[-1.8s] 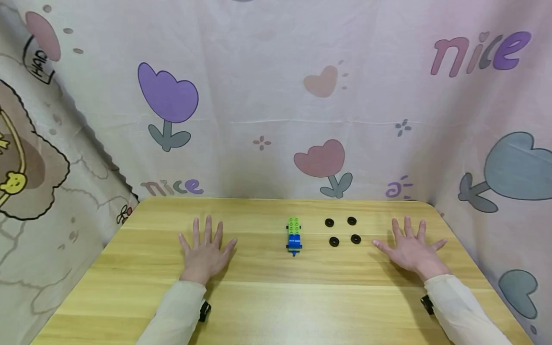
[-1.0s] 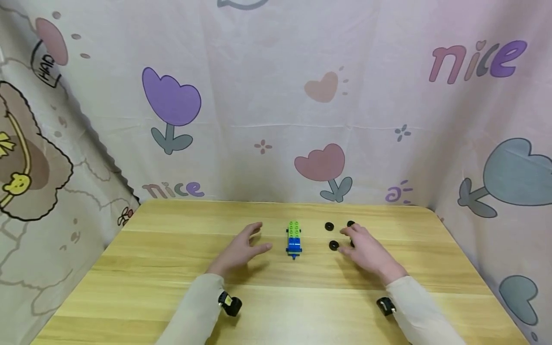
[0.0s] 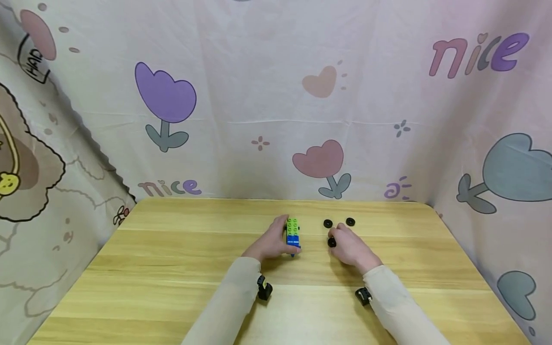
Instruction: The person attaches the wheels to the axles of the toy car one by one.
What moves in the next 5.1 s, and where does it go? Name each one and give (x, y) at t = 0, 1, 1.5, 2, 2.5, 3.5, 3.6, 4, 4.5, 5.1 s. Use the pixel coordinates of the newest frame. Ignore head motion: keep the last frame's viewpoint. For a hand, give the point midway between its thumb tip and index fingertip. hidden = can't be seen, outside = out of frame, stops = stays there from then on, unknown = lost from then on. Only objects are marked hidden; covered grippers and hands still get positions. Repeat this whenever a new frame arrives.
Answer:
black toy wheel: (332, 242) (332, 242) (331, 241) (327, 236) (315, 237) (306, 243) (306, 244) stops
right hand: (326, 246) (326, 244) (325, 244) (320, 240) (309, 241) (299, 249) stops

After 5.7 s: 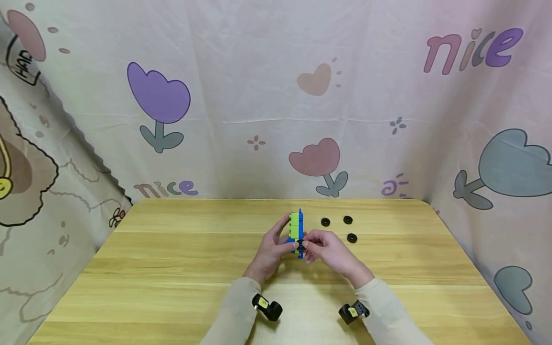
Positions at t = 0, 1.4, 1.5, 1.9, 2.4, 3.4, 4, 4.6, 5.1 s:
green and blue toy car: (296, 234) (291, 239) (291, 239) (291, 241) (291, 241) (293, 243) (294, 245) stops
black toy wheel: (301, 245) (297, 253) (297, 253) (296, 255) (296, 256) (298, 259) stops
black toy wheel: (352, 238) (352, 238) (352, 238) (351, 237) (351, 236) (338, 232) (327, 234) (318, 233) (310, 234)
right hand: (296, 247) (344, 235) (346, 236) (346, 239) (346, 241) (332, 235) (320, 237) (311, 236) (304, 237)

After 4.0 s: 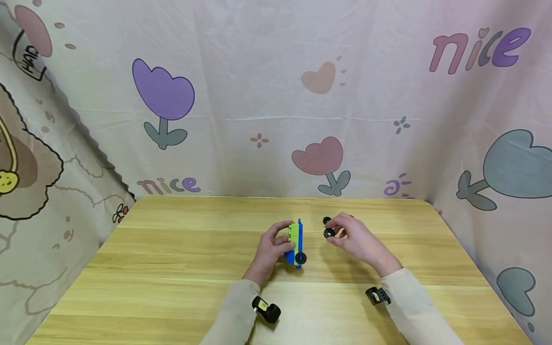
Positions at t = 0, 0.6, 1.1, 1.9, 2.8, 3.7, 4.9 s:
black toy wheel: (329, 233) (320, 232) (313, 232) (307, 232) (304, 235) (302, 235) (309, 232)
right hand: (323, 236) (313, 235) (306, 235) (300, 236) (297, 238) (299, 236) (306, 233)

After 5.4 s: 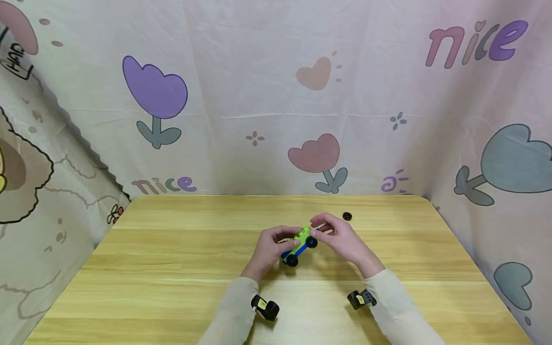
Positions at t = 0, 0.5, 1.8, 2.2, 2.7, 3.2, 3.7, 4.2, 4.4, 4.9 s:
green and blue toy car: (298, 245) (300, 243) (302, 231) (301, 229) (302, 229) (298, 232) (294, 235) stops
black toy wheel: (292, 260) (288, 259) (291, 242) (292, 237) hidden hidden hidden (298, 225) stops
black toy wheel: (311, 242) (312, 248) (314, 241) (312, 240) hidden hidden hidden (299, 251) stops
left hand: (295, 237) (298, 238) (286, 228) (283, 225) (285, 221) (284, 221) (284, 223) stops
right hand: (306, 228) (306, 236) (311, 230) (309, 237) (304, 241) (298, 248) (297, 252) (316, 239) (321, 230) (322, 218)

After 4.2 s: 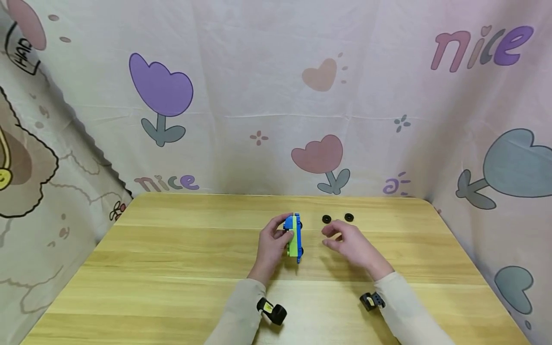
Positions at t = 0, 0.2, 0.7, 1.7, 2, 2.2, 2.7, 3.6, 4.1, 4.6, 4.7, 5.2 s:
black toy wheel: (326, 218) (326, 218) (326, 218) (324, 221) (326, 222) (327, 222) (326, 223) (319, 228) (312, 229) (310, 230) stops
left hand: (287, 224) (287, 225) (287, 226) (290, 229) (291, 229) (291, 228) (293, 230) stops
right hand: (319, 239) (324, 231) (324, 219) (319, 223) (320, 225) (321, 225) (320, 226) (312, 231) (306, 234) (304, 233) stops

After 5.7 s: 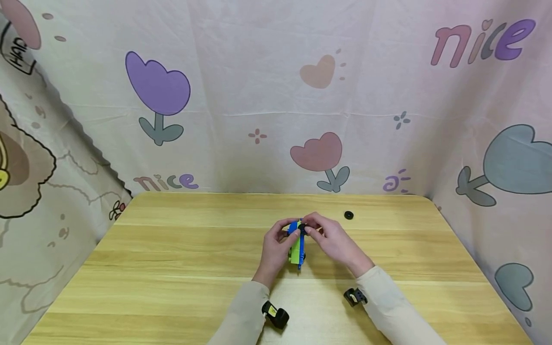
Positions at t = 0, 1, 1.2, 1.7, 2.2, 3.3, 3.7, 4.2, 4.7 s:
black toy wheel: (348, 215) (348, 215) (348, 215) (348, 215) (348, 215) (348, 217) (351, 219) (344, 224) (335, 232)
right hand: (299, 227) (301, 228) (301, 229) (308, 224) (348, 218) (345, 220) (346, 222) (340, 227) (331, 235)

